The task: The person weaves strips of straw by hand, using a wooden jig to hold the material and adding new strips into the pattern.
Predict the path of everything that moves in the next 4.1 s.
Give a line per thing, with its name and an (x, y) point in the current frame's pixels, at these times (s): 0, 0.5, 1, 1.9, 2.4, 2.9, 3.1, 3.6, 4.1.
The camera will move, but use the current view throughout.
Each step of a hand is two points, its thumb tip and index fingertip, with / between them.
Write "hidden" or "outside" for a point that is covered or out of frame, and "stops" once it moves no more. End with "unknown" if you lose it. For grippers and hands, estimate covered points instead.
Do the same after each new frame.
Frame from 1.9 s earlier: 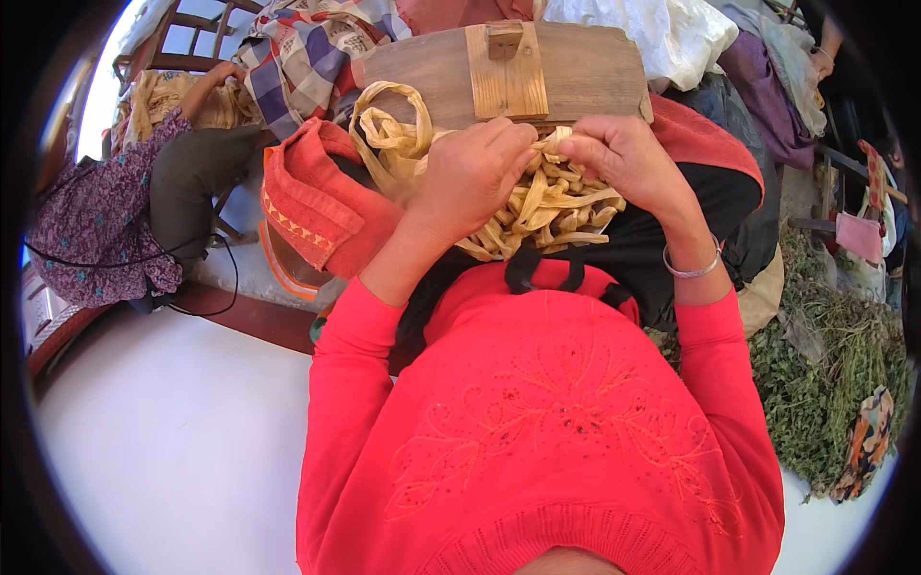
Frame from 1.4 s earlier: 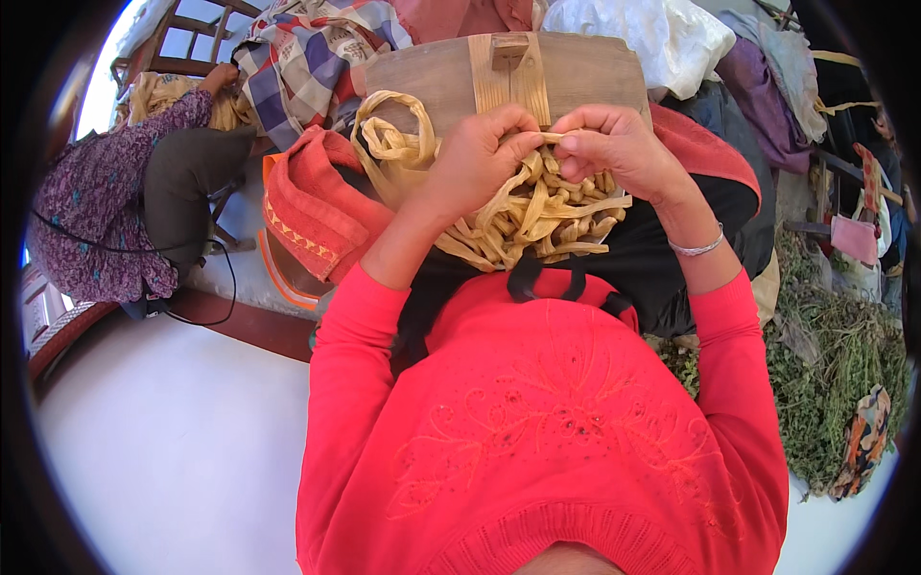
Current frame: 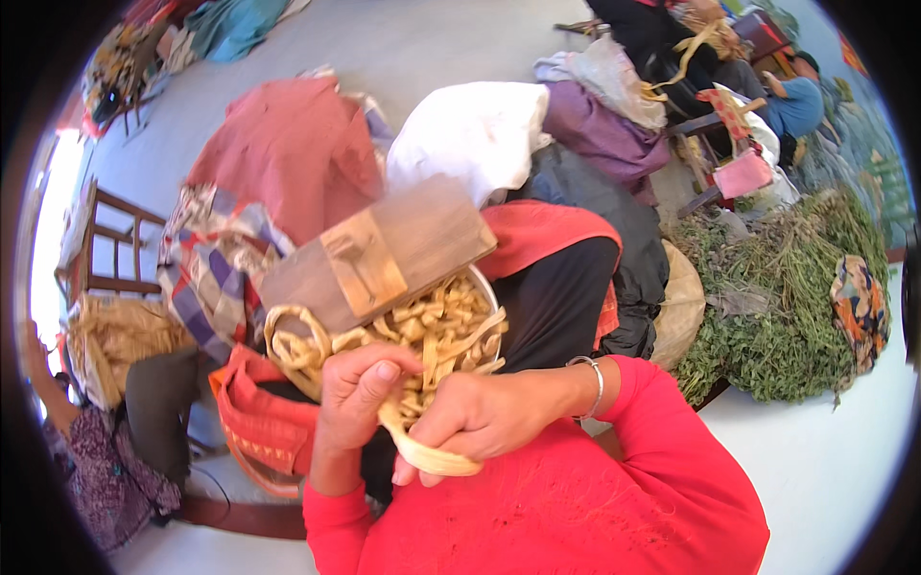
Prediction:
long pale yellow strip: (417, 448) (415, 283) (426, 317) (407, 310) (405, 295) (379, 271) (369, 276) (472, 369) (452, 273)
left hand: (387, 360)/(412, 357) (423, 310)/(429, 307) (426, 328)/(417, 309) (391, 332)/(391, 321) (388, 300)/(390, 298) (355, 274)/(356, 271) (358, 282)/(353, 279) (452, 375)/(447, 371) (462, 314)/(460, 297)
right hand: (426, 451)/(419, 453) (416, 285)/(412, 275) (423, 314)/(412, 321) (418, 274)/(410, 259) (421, 280)/(413, 277) (398, 267)/(395, 262) (412, 271)/(409, 266) (481, 337)/(493, 335) (458, 270)/(444, 251)

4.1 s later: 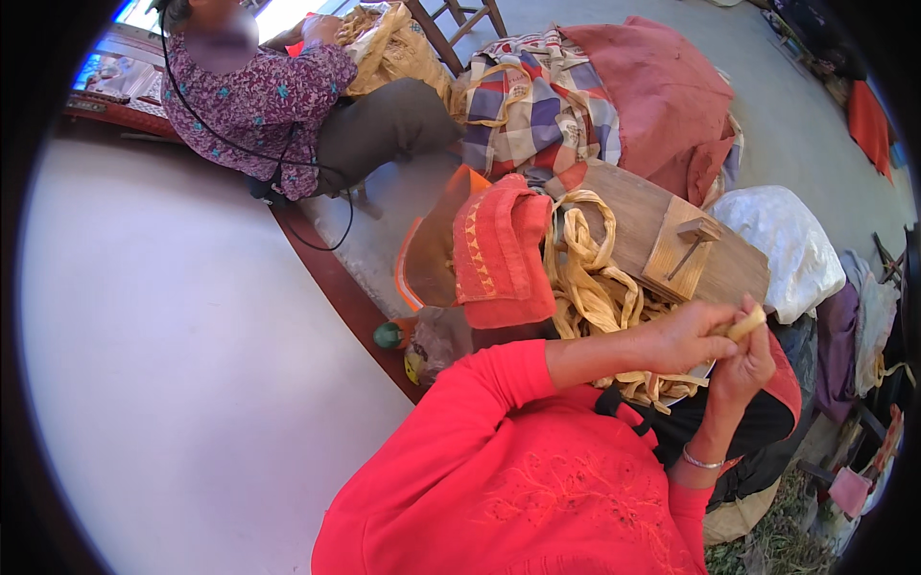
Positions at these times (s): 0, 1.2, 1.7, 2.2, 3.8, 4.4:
long pale yellow strip: (745, 325) (693, 311) (682, 316) (697, 326) (679, 370) (723, 333)
left hand: (734, 356)/(738, 345) (688, 306)/(687, 310) (662, 316)/(667, 314) (687, 321)/(687, 319) (676, 357)/(670, 363) (714, 361)/(727, 337)
right hand: (744, 327)/(747, 306) (701, 315)/(699, 310) (731, 316)/(730, 302) (707, 335)/(709, 316) (730, 330)/(730, 342) (721, 328)/(721, 309)

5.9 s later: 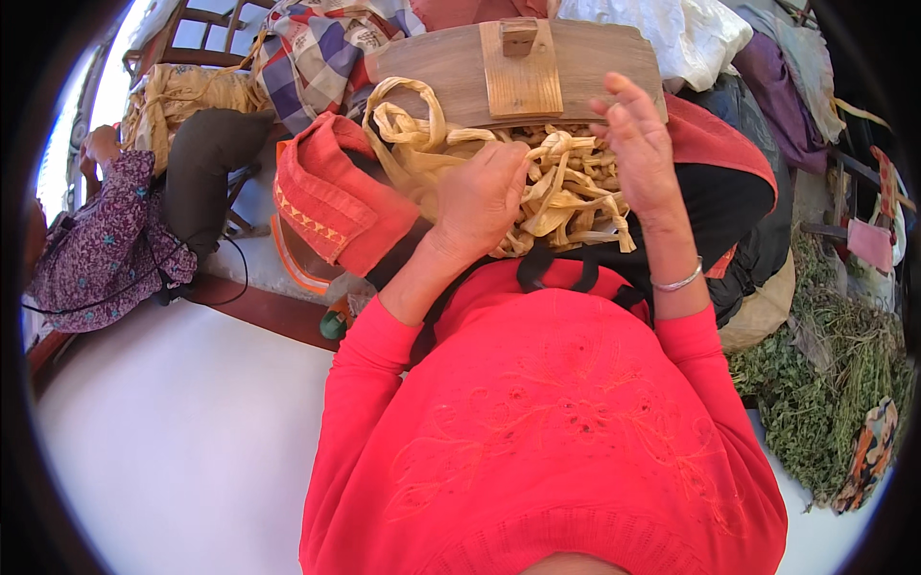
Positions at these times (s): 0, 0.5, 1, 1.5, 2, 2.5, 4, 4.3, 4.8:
long pale yellow strip: (550, 145) (559, 150) (518, 84) (486, 91) (565, 227) (559, 125) (525, 172) (546, 148) (513, 90)
left hand: (528, 166)/(527, 156) (528, 150)/(525, 168) (488, 85)/(494, 90) (471, 82)/(465, 87) (554, 206)/(553, 204) (574, 163)/(582, 140) (492, 173)/(494, 183) (520, 153)/(516, 143) (490, 88)/(495, 88)
right hand: (602, 109)/(592, 89) (590, 148)/(594, 151) (552, 84)/(545, 84) (556, 98)/(552, 88) (587, 218)/(594, 224) (565, 129)/(553, 105) (672, 116)/(661, 101) (565, 130)/(555, 126) (542, 86)/(536, 88)

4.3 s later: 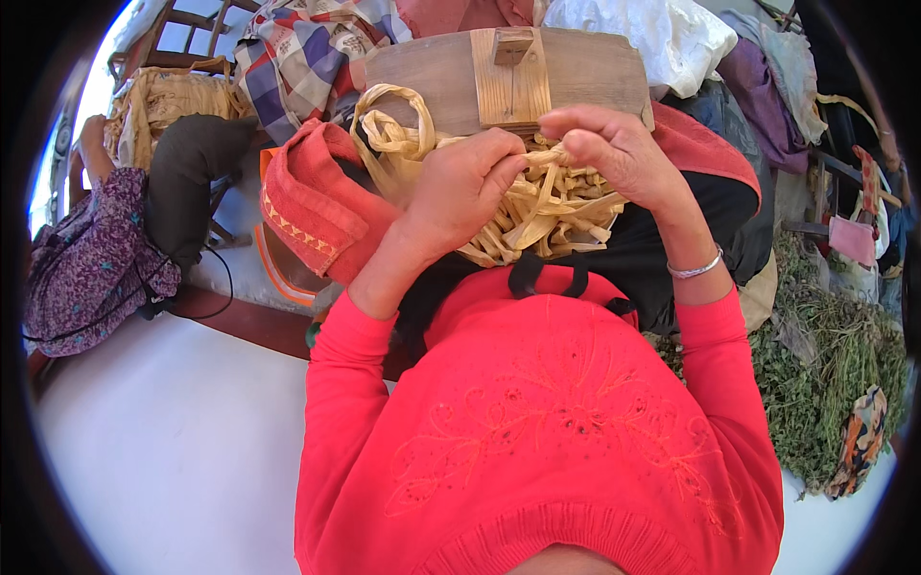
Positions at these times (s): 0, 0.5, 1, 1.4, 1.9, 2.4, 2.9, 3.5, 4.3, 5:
long pale yellow strip: (544, 157) (508, 96) (505, 95) (558, 145) (584, 311) (549, 135) (552, 170) (577, 150) (514, 98) (563, 151)
left hand: (517, 161)/(514, 151) (485, 93)/(490, 93) (484, 82)/(483, 85) (547, 138)/(550, 165) (567, 212)/(576, 207) (548, 160)/(553, 155) (551, 184)/(556, 152) (545, 164)/(548, 180) (489, 98)/(497, 99) (568, 141)/(570, 144)
right hand: (564, 139)/(552, 135) (538, 93)/(531, 95) (537, 92)/(534, 87) (557, 117)/(570, 123) (579, 329)/(542, 325) (555, 135)/(550, 121) (551, 166)/(530, 171) (590, 134)/(582, 125) (543, 98)/(533, 95) (568, 128)/(574, 126)

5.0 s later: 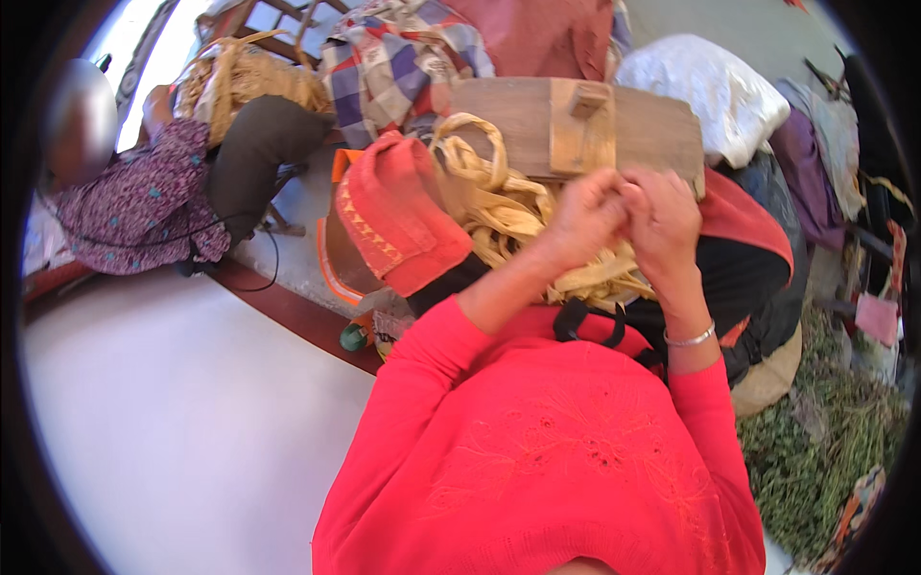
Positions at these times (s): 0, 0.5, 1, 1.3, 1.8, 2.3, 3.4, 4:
long pale yellow strip: (622, 204) (618, 352) (624, 177) (618, 202) (605, 219) (621, 195) (595, 167) (594, 144)
left hand: (628, 196)/(629, 199) (653, 277)/(652, 243) (625, 202)/(630, 197) (602, 213)/(605, 206) (607, 234)/(606, 211) (611, 200)/(607, 204) (574, 161)/(577, 161) (567, 134)/(570, 135)
right hand: (630, 184)/(635, 183) (629, 356)/(611, 354) (624, 177)/(621, 162) (616, 201)/(621, 205) (604, 219)/(591, 209) (629, 205)/(629, 194) (621, 171)/(614, 166) (621, 151)/(615, 145)

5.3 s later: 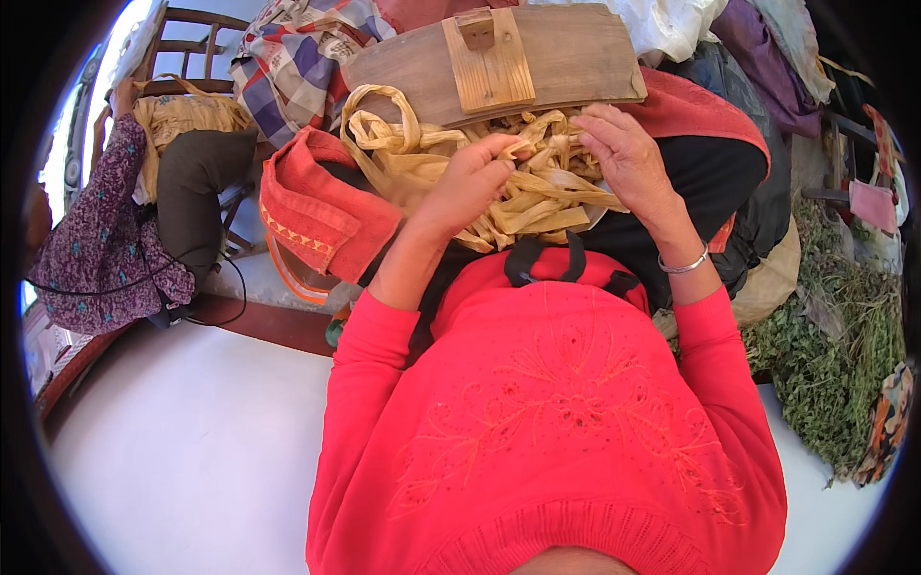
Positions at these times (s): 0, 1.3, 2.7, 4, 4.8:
long pale yellow strip: (518, 148) (542, 115) (519, 140) (521, 157) (532, 134)
left hand: (524, 163)/(535, 155) (545, 136)/(550, 126) (507, 157)/(507, 145) (516, 169)/(522, 154) (531, 131)/(527, 126)
right hand: (581, 139)/(579, 122) (546, 111)/(543, 98) (580, 101)/(579, 72) (534, 184)/(526, 169) (541, 116)/(527, 112)

